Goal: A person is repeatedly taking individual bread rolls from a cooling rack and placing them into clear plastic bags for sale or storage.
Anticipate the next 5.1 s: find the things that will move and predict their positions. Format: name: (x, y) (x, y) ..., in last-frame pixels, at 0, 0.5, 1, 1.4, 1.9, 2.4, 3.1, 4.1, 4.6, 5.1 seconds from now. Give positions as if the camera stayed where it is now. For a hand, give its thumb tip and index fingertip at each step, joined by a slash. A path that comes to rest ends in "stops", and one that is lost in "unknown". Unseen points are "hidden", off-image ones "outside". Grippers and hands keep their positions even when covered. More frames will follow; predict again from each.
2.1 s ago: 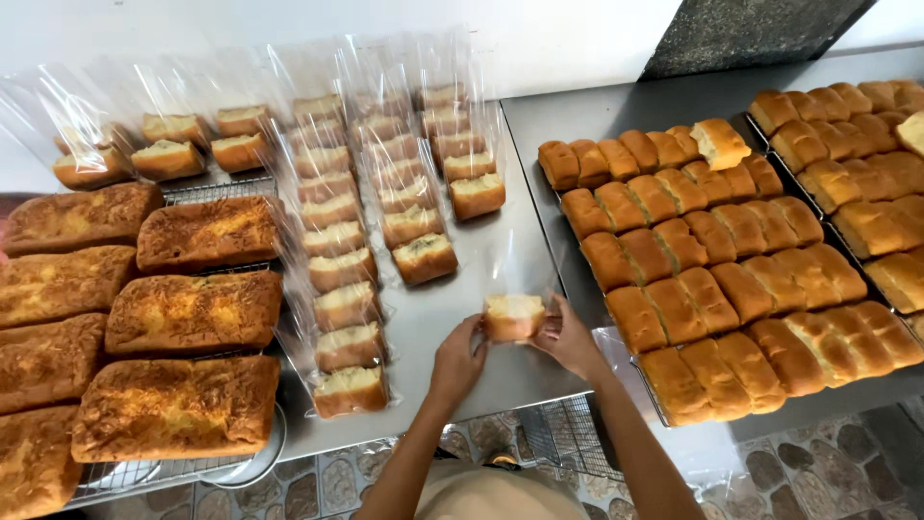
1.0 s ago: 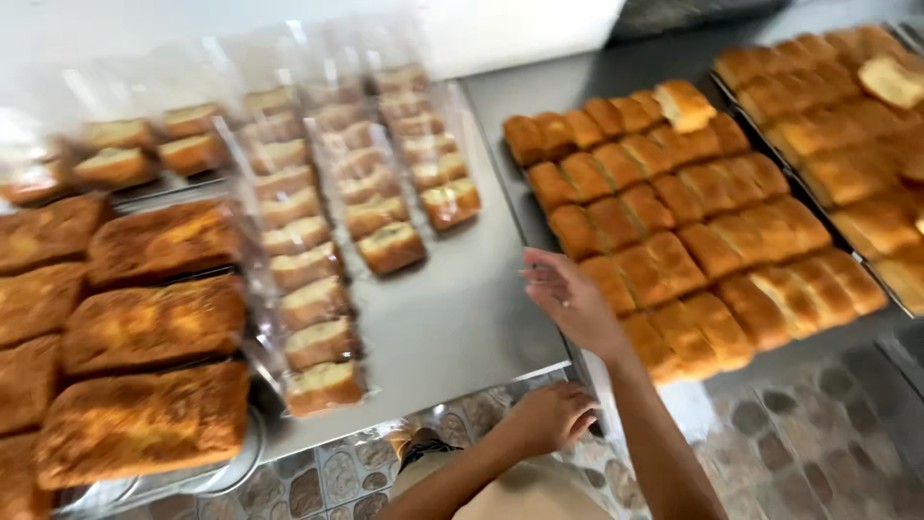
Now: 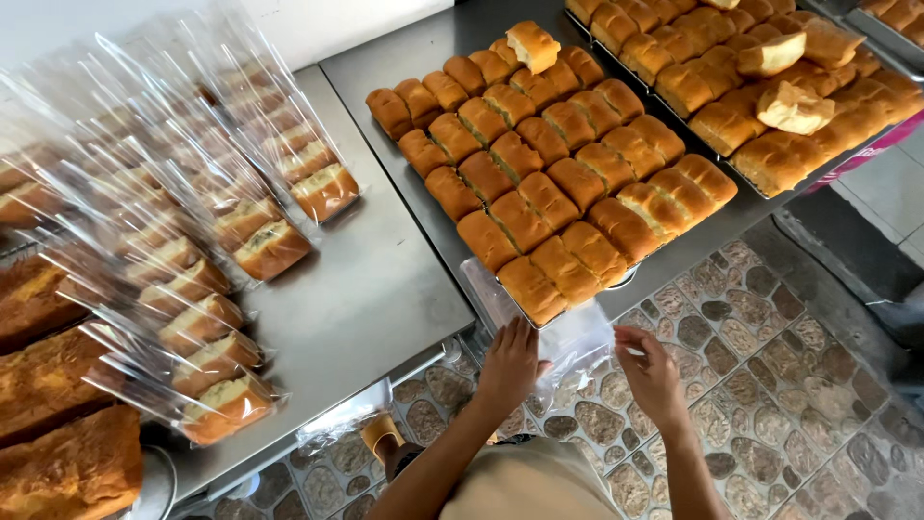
golden bread roll: (533, 46) (533, 46) (533, 46) (533, 46) (533, 46) (533, 46) (533, 46) (490, 28) (494, 263) (488, 291)
clear plastic bag: hidden hidden (569, 339) (584, 352) (655, 384) (629, 343) (370, 250) (328, 242) (351, 244) (441, 270)
left hand: (549, 366)/(534, 327) (534, 354)/(538, 352) (561, 356)/(556, 351) (591, 397)/(595, 388) (601, 359)/(605, 342) (573, 329)/(572, 311) (305, 282)/(307, 280) (252, 278)/(253, 272) (271, 280)/(268, 273) (359, 342)/(351, 327)
right hand: (619, 351)/(615, 330) (607, 357)/(600, 339) (569, 363)/(563, 344) (560, 358)/(548, 336) (617, 383)/(623, 339) (590, 366)/(592, 323) (544, 111)/(541, 106) (485, 49)/(507, 7) (516, 266)/(493, 238) (518, 322)/(489, 288)

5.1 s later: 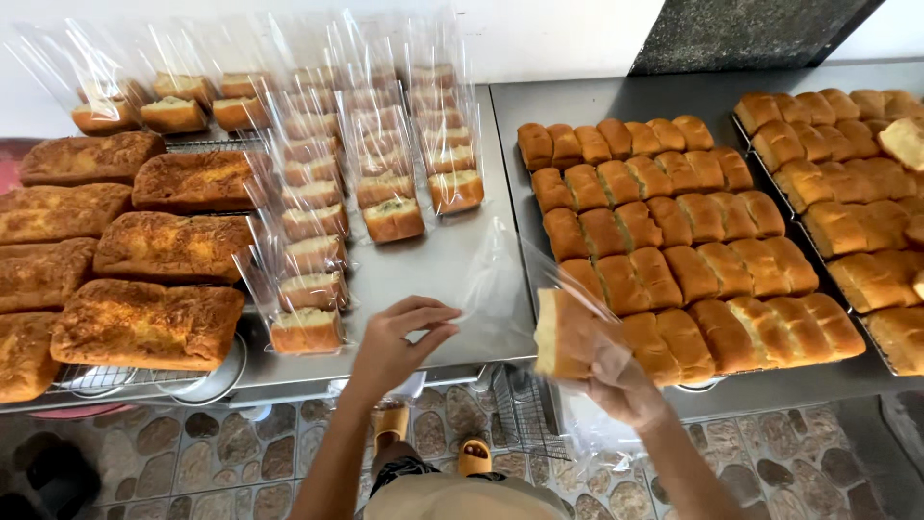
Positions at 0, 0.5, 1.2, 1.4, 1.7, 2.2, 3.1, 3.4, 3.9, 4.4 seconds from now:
golden bread roll: (572, 334) (523, 332) (527, 348) (522, 346) (531, 348) (508, 346) (473, 300) (467, 232) (460, 219) (460, 219)
clear plastic bag: (541, 296) (506, 283) (533, 344) (536, 353) (557, 362) (562, 366) (473, 279) (465, 212) (458, 201) (458, 201)
left hand: (451, 325)/(451, 309) (493, 359)/(488, 323) (495, 375)/(495, 338) (511, 383)/(506, 344) (487, 376)/(460, 311) (517, 380)/(501, 319) (450, 322)/(443, 302) (451, 260)/(438, 238) (487, 298)/(490, 293) (593, 438)/(588, 402)
right hand: (591, 374)/(575, 332) (509, 377)/(541, 334) (525, 387)/(538, 342) (526, 378)/(554, 337) (537, 387)/(544, 371) (531, 379)/(524, 330) (486, 313)/(497, 281) (479, 246)/(494, 218) (492, 328)/(488, 319) (669, 447)/(656, 417)

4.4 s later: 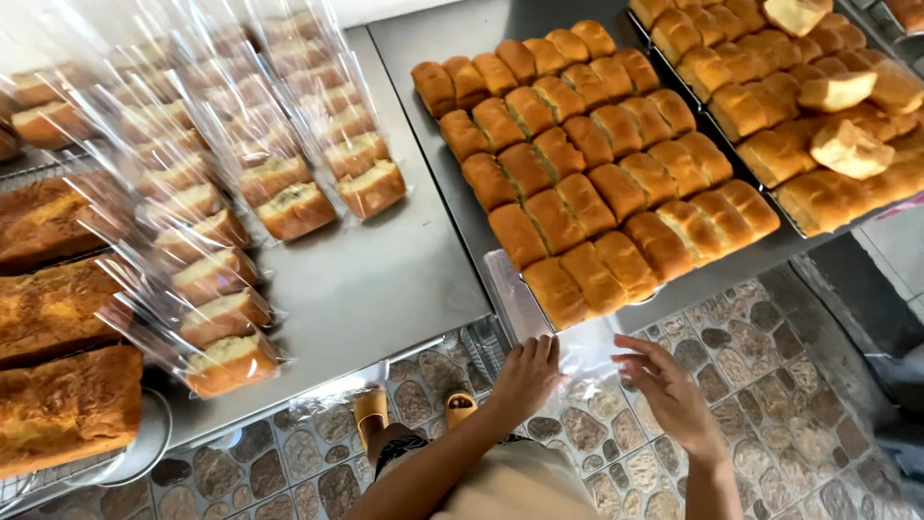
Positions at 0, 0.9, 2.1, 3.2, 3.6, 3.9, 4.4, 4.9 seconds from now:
golden bread roll: (751, 208) (751, 208) (751, 208) (751, 208) (756, 210) (756, 205) (848, 183) (565, 297)
clear plastic bag: hidden (578, 349) (524, 392) (470, 322) (441, 281) (433, 280) (435, 266) (419, 266)
left hand: (562, 373)/(550, 342) (555, 363)/(552, 365) (483, 383)/(484, 364) (411, 318)/(409, 315) (364, 294)/(367, 294) (355, 295)/(357, 294) (347, 287)/(350, 284) (330, 283)/(328, 279)
right hand: (632, 366)/(614, 341) (589, 384)/(569, 377) (494, 389)/(478, 366) (566, 378)/(546, 346) (763, 218)/(780, 228) (752, 210)/(782, 218) (889, 215)/(842, 177) (618, 266)/(549, 270)

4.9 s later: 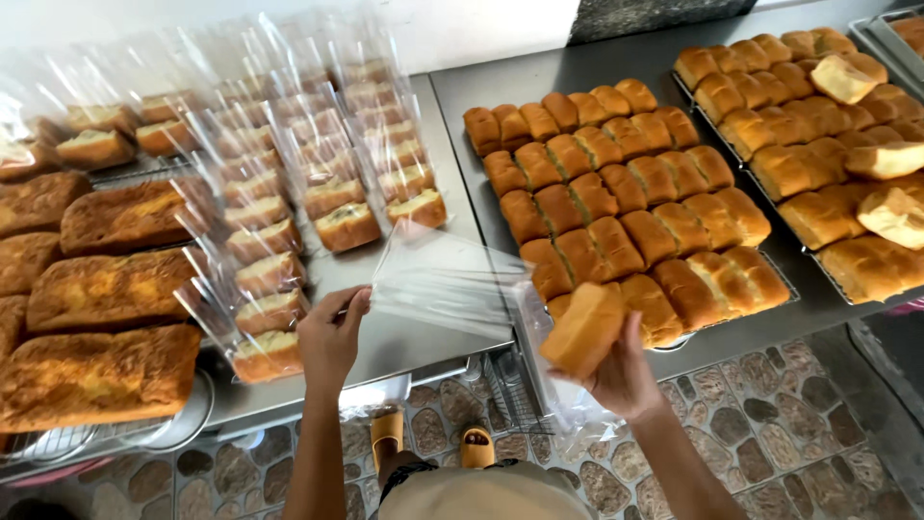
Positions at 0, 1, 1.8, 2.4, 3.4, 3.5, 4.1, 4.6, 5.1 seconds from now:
golden bread roll: (583, 331) (529, 314) (534, 329) (546, 330) (525, 357) (525, 357) (408, 316) (422, 303) (356, 257)
clear plastic bag: (448, 285) (521, 273) (537, 314) (558, 343) (569, 383) (569, 383) (440, 296) (418, 279) (348, 236)
left hand: (366, 290)/(365, 287) (493, 342)/(487, 310) (505, 358)/(504, 321) (524, 365)/(519, 327) (526, 405)/(528, 323) (526, 404)/(524, 323) (396, 312)/(374, 286) (393, 334)/(378, 309) (347, 290)/(312, 266)
right hand: (637, 305)/(570, 302) (517, 353)/(562, 301) (531, 371)/(575, 317) (537, 367)/(557, 333) (533, 396)/(545, 359) (533, 398)/(543, 359) (564, 291)/(559, 271) (448, 324)/(452, 291) (382, 275)/(389, 237)

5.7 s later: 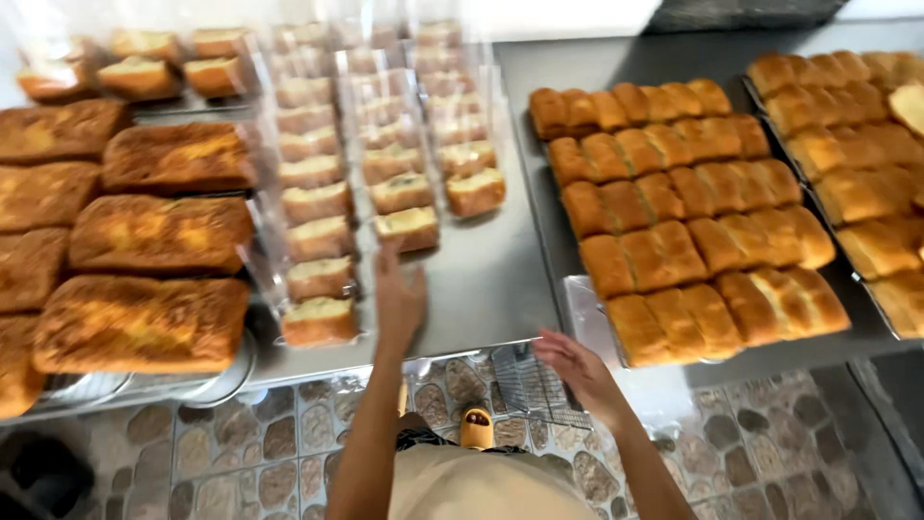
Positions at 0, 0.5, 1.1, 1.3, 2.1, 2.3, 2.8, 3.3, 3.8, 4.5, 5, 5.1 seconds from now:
left hand: (419, 269)/(398, 240) (592, 394)/(588, 390) (620, 399)/(624, 382) (643, 423)/(636, 378) (619, 397)/(617, 393) (616, 390)/(616, 373) (612, 396)/(612, 367) (606, 384)/(605, 373) (610, 385)/(618, 365) (627, 402)/(624, 395) (645, 428)/(636, 421) (639, 431)/(631, 422)
right hand: (548, 355)/(538, 333) (701, 436)/(681, 416) (683, 424)/(683, 391) (659, 422)/(661, 378) (682, 400)/(680, 396) (669, 406)/(687, 392) (681, 396)/(679, 385) (681, 398)/(680, 386) (674, 429)/(719, 412) (624, 402)/(617, 425) (625, 428)/(622, 445) (622, 432)/(621, 447)

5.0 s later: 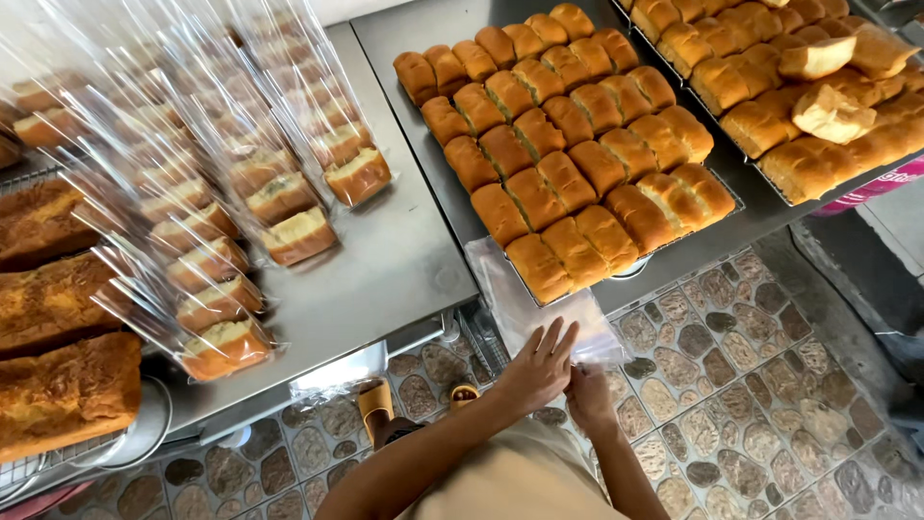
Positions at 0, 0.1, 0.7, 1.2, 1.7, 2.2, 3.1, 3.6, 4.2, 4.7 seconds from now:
stack of clear plastic bags: (563, 321) (563, 321) (600, 358) (469, 283) (460, 300) (514, 314) (561, 323) stops
clear plastic bag: hidden hidden hidden hidden hidden hidden hidden (614, 359) (648, 382) (634, 337)
left hand: (568, 363)/(561, 358) (566, 367)/(558, 360) (608, 417)/(605, 404) (426, 323)/(432, 314) (465, 361)/(473, 351) (553, 365)/(550, 351) (564, 364)/(561, 373) (601, 377)/(597, 374) (633, 403)/(635, 388) (556, 304)/(564, 281)
right hand: (569, 366)/(568, 383) (567, 372)/(566, 386) (578, 355)/(572, 355) (635, 344)/(617, 329) (627, 339)/(617, 319) (606, 342)/(621, 314) (634, 387)/(625, 375) (593, 382)/(583, 373) (612, 389)/(619, 337) (569, 350)/(580, 302)

